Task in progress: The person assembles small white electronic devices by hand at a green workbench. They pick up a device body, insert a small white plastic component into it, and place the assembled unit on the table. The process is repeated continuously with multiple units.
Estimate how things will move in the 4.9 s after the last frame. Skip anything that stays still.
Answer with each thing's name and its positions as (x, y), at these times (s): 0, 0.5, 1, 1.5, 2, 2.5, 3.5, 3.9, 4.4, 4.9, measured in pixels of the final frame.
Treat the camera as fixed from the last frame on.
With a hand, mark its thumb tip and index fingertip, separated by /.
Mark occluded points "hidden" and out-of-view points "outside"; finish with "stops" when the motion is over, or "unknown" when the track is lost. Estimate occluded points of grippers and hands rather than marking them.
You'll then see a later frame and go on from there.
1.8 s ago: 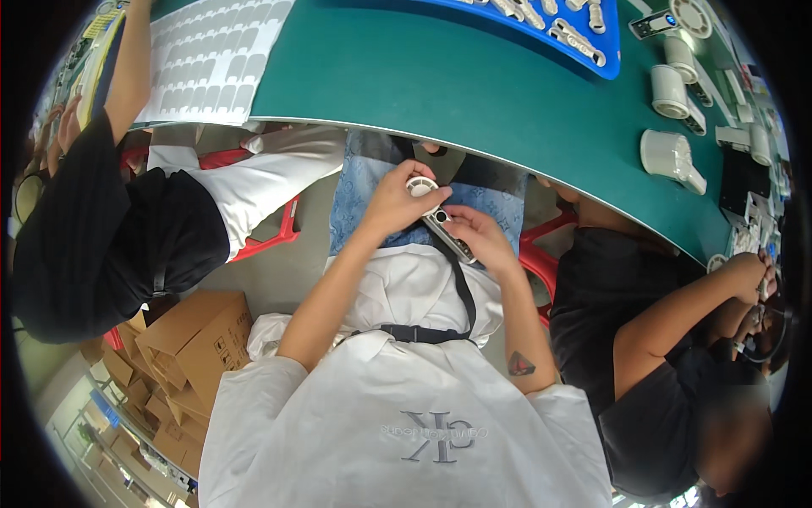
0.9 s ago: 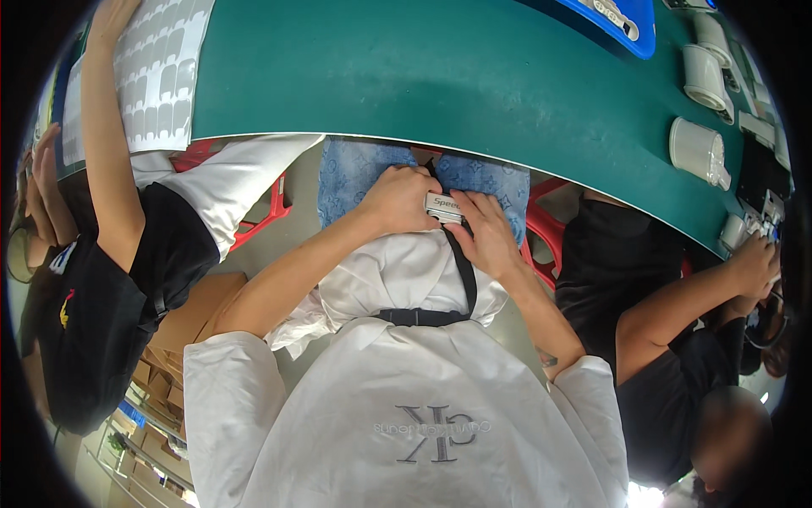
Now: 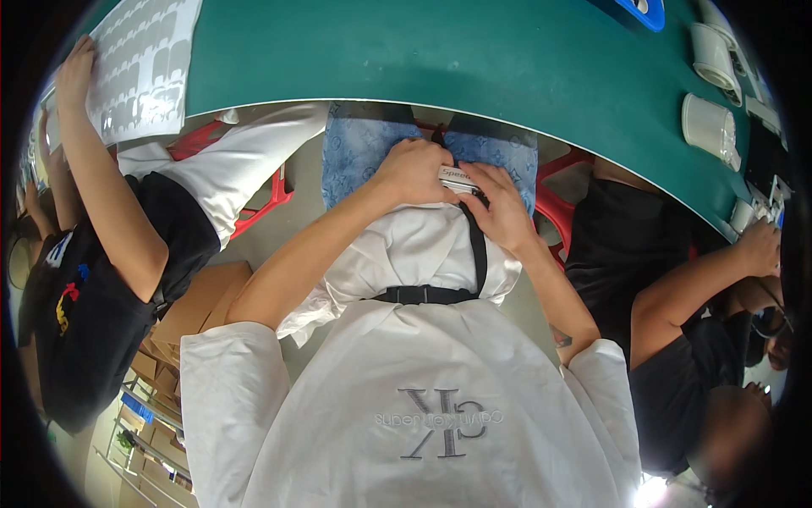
white handheld fan: (452, 178) (420, 219) hidden hidden hidden hidden hidden hidden hidden hidden
white handheld fan: (712, 130) (712, 130) (712, 130) (635, 104) (468, 39) outside outside (418, 273) (442, 164) (446, 176)
small white plastic cover: hidden hidden hidden hidden hidden outside outside (445, 310) (477, 140) (505, 146)
left hand: (452, 204)/(444, 174) (406, 261)/(430, 173) unknown
right hand: (464, 199)/(463, 168) (514, 286)/(502, 189) (701, 176)/(722, 142) (629, 157)/(645, 100) (495, 88)/(496, 24) (564, 26)/(563, 9) (559, 21)/outside (446, 311)/(453, 287) (476, 150)/(484, 139) (494, 157)/(504, 138)

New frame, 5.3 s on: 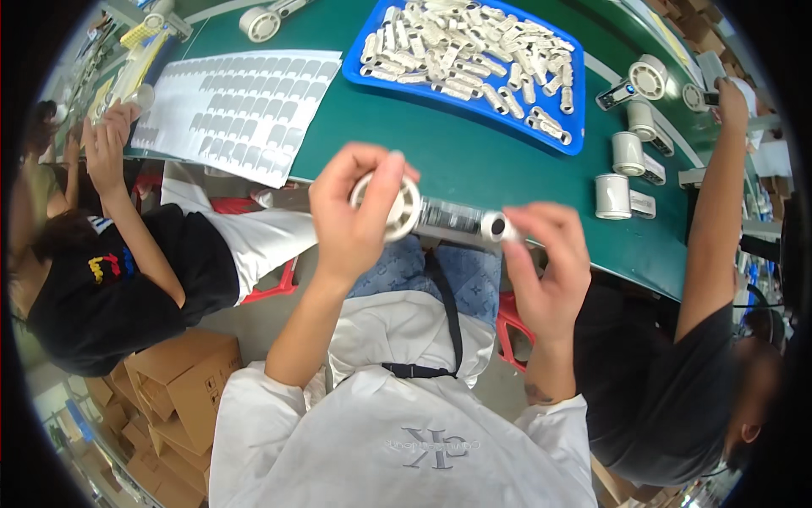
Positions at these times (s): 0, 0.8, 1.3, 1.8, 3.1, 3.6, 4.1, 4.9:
white handheld fan: (425, 215) (476, 134) (476, 137) (494, 170) (458, 87) (329, 1) stops
white handheld fan: (622, 199) (622, 199) (622, 199) (622, 199) (622, 199) (611, 204) (559, 211) (487, 168)
small white plastic cover: (502, 227) (499, 137) (493, 141) (498, 178) (455, 134) (316, 15) (310, 21) (310, 21)
left hand: (393, 163)/(399, 173) (466, 160)/(479, 124) (469, 158)/(479, 127) (475, 187)/(481, 161) (454, 119)/(435, 88) (325, 20)/(309, 10) (507, 100)/(516, 87) (559, 120)/(555, 110)
right hand: (502, 244)/(506, 214) (505, 150)/(502, 131) (502, 150)/(498, 135) (504, 188)/(502, 150) (484, 185)/(496, 122) (626, 226)/(632, 194) (572, 237)/(585, 212) (562, 161)/(567, 148)

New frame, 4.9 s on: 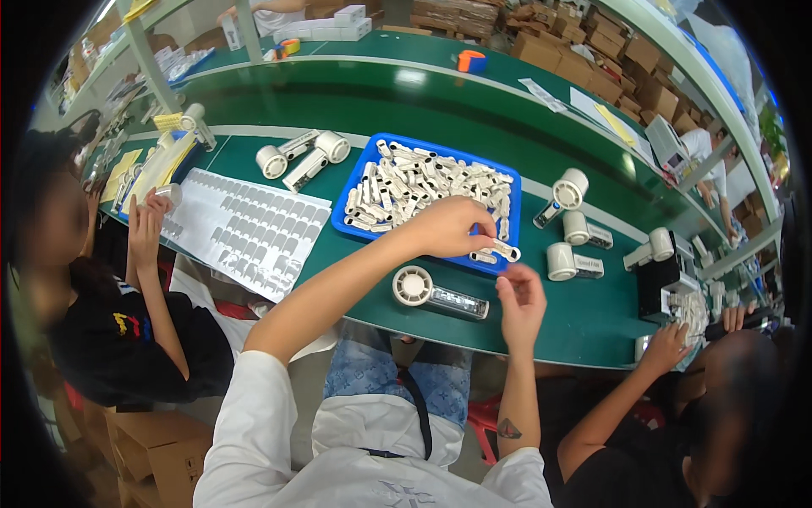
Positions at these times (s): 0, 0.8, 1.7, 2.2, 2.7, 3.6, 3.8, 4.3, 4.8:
white handheld fan: (435, 293) (443, 296) (446, 298) (478, 317) (455, 309) (443, 302) (442, 304) (441, 301) (447, 297)
small white plastic cover: (502, 249) (487, 283) (453, 296) (453, 307) (452, 318) (441, 311) (441, 311) (441, 309) (448, 306)
left hand: (487, 247)/(485, 239) (430, 310)/(444, 282) (439, 306)/(444, 285) (453, 329)/(458, 310) (433, 317)/(447, 293) (430, 318)/(440, 289) (430, 315)/(440, 286) (434, 315)/(439, 286) (429, 311)/(429, 286)
right hand: (495, 279)/(498, 267) (488, 288)/(485, 272) (459, 300)/(457, 288) (475, 327)/(476, 301) (453, 329)/(457, 286) (445, 321)/(450, 284) (442, 319)/(449, 284) stops

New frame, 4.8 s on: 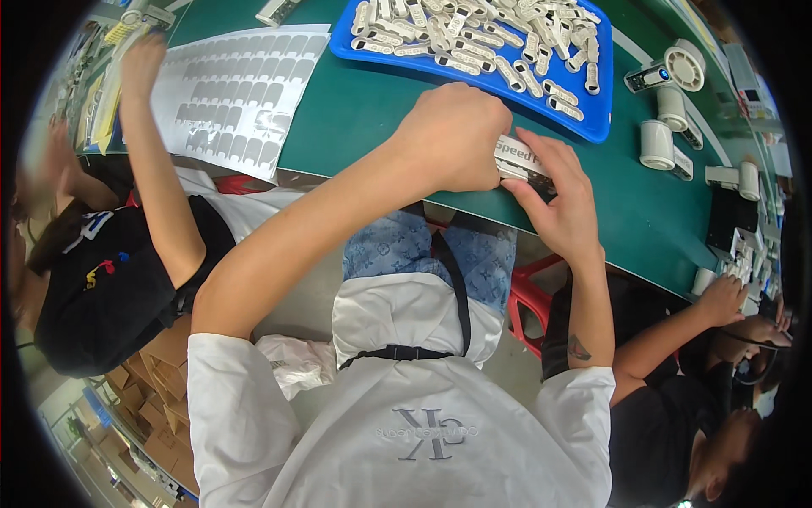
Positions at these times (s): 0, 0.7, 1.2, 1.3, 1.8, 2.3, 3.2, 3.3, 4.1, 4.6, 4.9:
white handheld fan: (510, 156) (459, 280) (455, 231) (451, 221) (451, 222) (432, 249) (486, 165) (483, 161) (476, 160) (407, 32) outside
small white plastic cover: (514, 171) (490, 294) (462, 237) (459, 226) (458, 224) (446, 261) (489, 179) (487, 176) (482, 177) (409, 66) outside
left hand: (485, 174)/(486, 137) (453, 282)/(456, 234) (457, 186)/(456, 175) (453, 184)/(453, 171) (455, 190)/(453, 171) (434, 226)/(425, 204) (465, 180)/(478, 137) (462, 180)/(472, 139) (454, 186)/(464, 149) (422, 88)/(411, 65) outside
right hand: (508, 183)/(520, 132) (489, 300)/(498, 260) (494, 226)/(468, 224) (491, 218)/(466, 213) (484, 220)/(470, 209) (454, 252)/(440, 244) (488, 193)/(501, 141) (487, 192)/(499, 139) (483, 198)/(493, 142) (413, 156)/(429, 77) (646, 214)/(653, 173)

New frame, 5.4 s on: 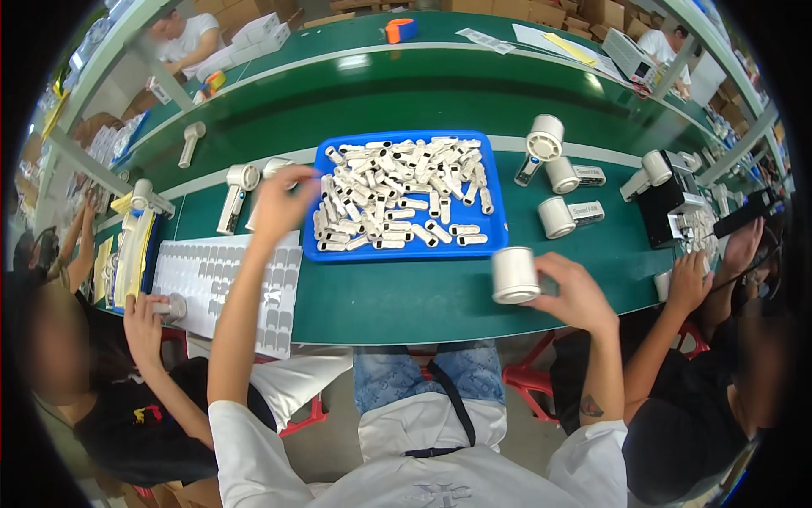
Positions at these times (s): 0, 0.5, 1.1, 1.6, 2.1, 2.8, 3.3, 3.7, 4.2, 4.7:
white handheld fan: (530, 277) (415, 289) (447, 304) (427, 294) (435, 283) (437, 291) (435, 291) (435, 293) (455, 322) (456, 315)
small white plastic cover: hidden (434, 222) (467, 280) (468, 282) (453, 273) (447, 286) (446, 289) (445, 289) (458, 326) (459, 318)
left hand: (313, 189)/(305, 177) (433, 228)/(436, 219) (468, 298)/(475, 267) (420, 310)/(426, 277) (425, 298)/(435, 269) (435, 302)/(434, 282) (433, 303)/(432, 283) (430, 306)/(432, 285) (438, 329)/(443, 312) (446, 323)/(445, 311)
right hand: (528, 301)/(526, 267) (432, 289)/(428, 273) (480, 262)/(465, 264) (474, 290)/(457, 275) (458, 283)/(453, 266) (457, 294)/(452, 280) (457, 293)/(452, 282) (453, 296)/(451, 284) (462, 330)/(451, 296) (464, 324)/(453, 293)

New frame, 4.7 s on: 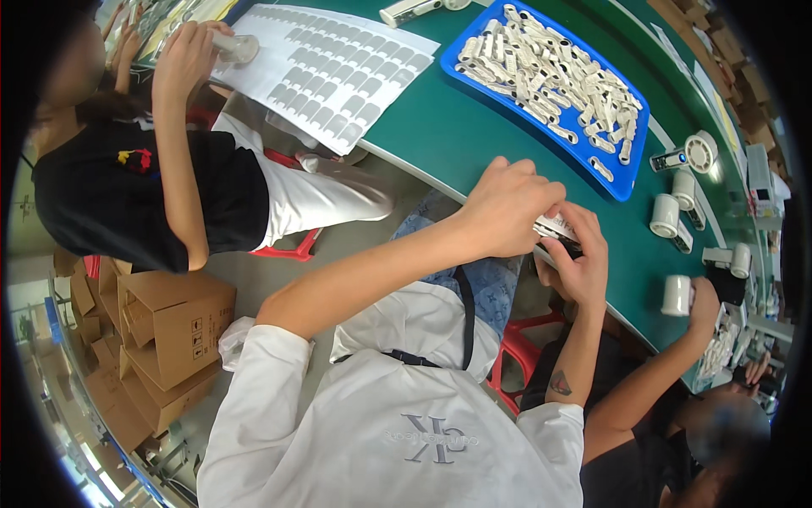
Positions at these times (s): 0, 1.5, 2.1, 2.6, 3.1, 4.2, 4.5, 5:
white handheld fan: (549, 229) (494, 277) (458, 250) (461, 240) (452, 314) (534, 214) (551, 205) (550, 213)
small white plastic cover: (549, 234) (499, 283) hidden hidden (475, 333) (542, 243) (557, 221) (553, 225)
left hand: (534, 229)/(546, 215) (511, 243)/(501, 227) (494, 216)/(489, 215) (487, 211)/(483, 207) (458, 311)/(468, 272) (525, 222)/(556, 199) (544, 209)/(560, 188) (540, 220)/(565, 199)
right hand: (546, 243)/(559, 206) (511, 275)/(501, 268) (487, 238)/(475, 247) (485, 236)/(474, 240) (455, 339)/(468, 298) (544, 235)/(564, 202) (554, 224)/(570, 194) (553, 235)/(571, 206)

